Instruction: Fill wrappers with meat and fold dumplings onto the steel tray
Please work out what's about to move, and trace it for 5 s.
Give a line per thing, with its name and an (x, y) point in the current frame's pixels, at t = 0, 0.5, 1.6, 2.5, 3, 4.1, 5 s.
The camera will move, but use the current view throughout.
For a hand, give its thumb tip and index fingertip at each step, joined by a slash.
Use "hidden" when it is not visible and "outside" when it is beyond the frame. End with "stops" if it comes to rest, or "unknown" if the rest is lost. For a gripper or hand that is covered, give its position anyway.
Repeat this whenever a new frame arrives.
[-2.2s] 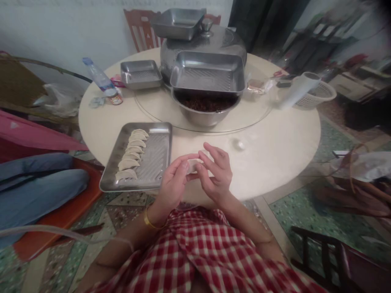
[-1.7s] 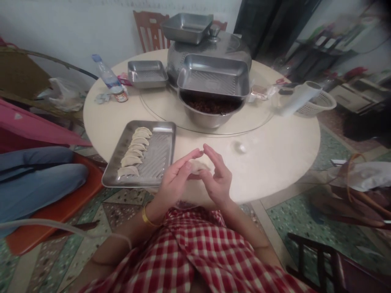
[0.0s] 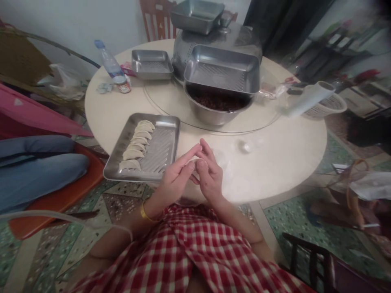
folded dumpling: (195, 160) (169, 165) (162, 124) (161, 127) (161, 126) (162, 126) (164, 124)
left hand: (195, 163)/(199, 147) (167, 165)/(172, 154) (163, 121)/(166, 122) (156, 124)/(158, 125) (157, 124)/(154, 126) (158, 124)/(157, 125) (161, 123)/(162, 124)
right hand: (199, 162)/(191, 151) (171, 167)/(166, 155) (165, 124)/(166, 124) (166, 124)/(168, 125) (165, 124)/(169, 125) (169, 124)/(171, 126) (165, 124)/(170, 126)

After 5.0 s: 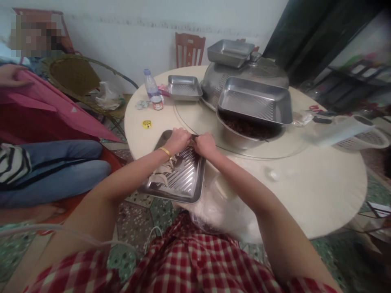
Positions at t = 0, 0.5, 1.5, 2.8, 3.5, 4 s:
left hand: (190, 140)/(189, 141) (193, 140)/(192, 142) (198, 145)/(196, 146) (186, 141)/(182, 142) stops
right hand: (194, 142)/(197, 143) (250, 154)/(246, 158) (287, 195)/(281, 190) (286, 197)/(280, 192) stops

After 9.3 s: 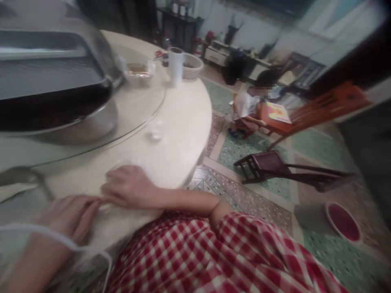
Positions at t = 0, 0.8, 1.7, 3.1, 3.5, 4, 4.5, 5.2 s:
round dumpling wrapper: (105, 203) (103, 199) (51, 171) (68, 208) (66, 206) (65, 208) (66, 209) (62, 210)
long metal spoon: hidden hidden hidden (72, 105) (78, 101) (83, 106) (77, 107) (70, 118)
right hand: (99, 205)/(108, 191) (102, 187)/(103, 190) (35, 168)/(46, 170) (68, 103)/(79, 109) (75, 96)/(90, 107) (78, 97)/(92, 108) (68, 102)/(81, 111) (61, 112)/(76, 122)

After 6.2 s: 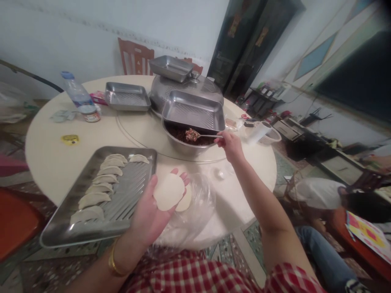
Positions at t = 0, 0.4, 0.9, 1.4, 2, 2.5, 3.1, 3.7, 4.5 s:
round dumpling wrapper: (169, 191) (168, 193) (168, 193) (171, 191) (176, 196) (176, 198) (174, 200) (172, 198) (179, 204)
long metal spoon: (206, 136) (207, 140) (213, 133) (208, 153) (196, 183) (198, 184) (199, 180) (210, 192) (201, 177)
left hand: (160, 176)/(175, 172) (159, 177)/(174, 173) (158, 179)/(174, 173) (163, 175)/(179, 171) (163, 177)/(185, 175) (175, 185)/(181, 176) (175, 188)/(182, 179) (164, 179)/(184, 177) (173, 182)/(192, 185)
right hand: (222, 127)/(217, 135) (210, 137)/(209, 143) (224, 129)/(221, 136) (228, 144)/(224, 150) (219, 176)/(213, 181) (220, 181)/(212, 184) (231, 179)/(223, 181) (241, 190)/(232, 191) (224, 165)/(219, 170)

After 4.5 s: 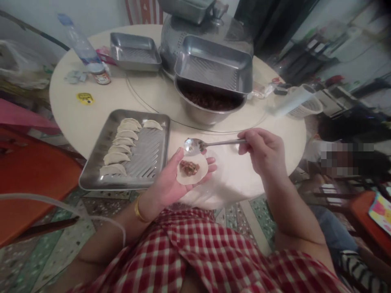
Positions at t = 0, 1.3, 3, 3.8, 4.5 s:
round dumpling wrapper: (191, 168) (188, 165) (201, 169) (195, 165) (196, 161)
long metal spoon: (216, 144) (222, 134) (239, 106) hidden hidden
left hand: (185, 146)/(206, 152) (179, 146)/(197, 147) (187, 147)/(209, 150) (178, 142)/(205, 144) (176, 139)/(199, 138)
right hand: (247, 130)/(240, 136) (255, 121)/(248, 131) (281, 136)/(266, 130) (230, 187)/(213, 161) (254, 143)/(251, 138)

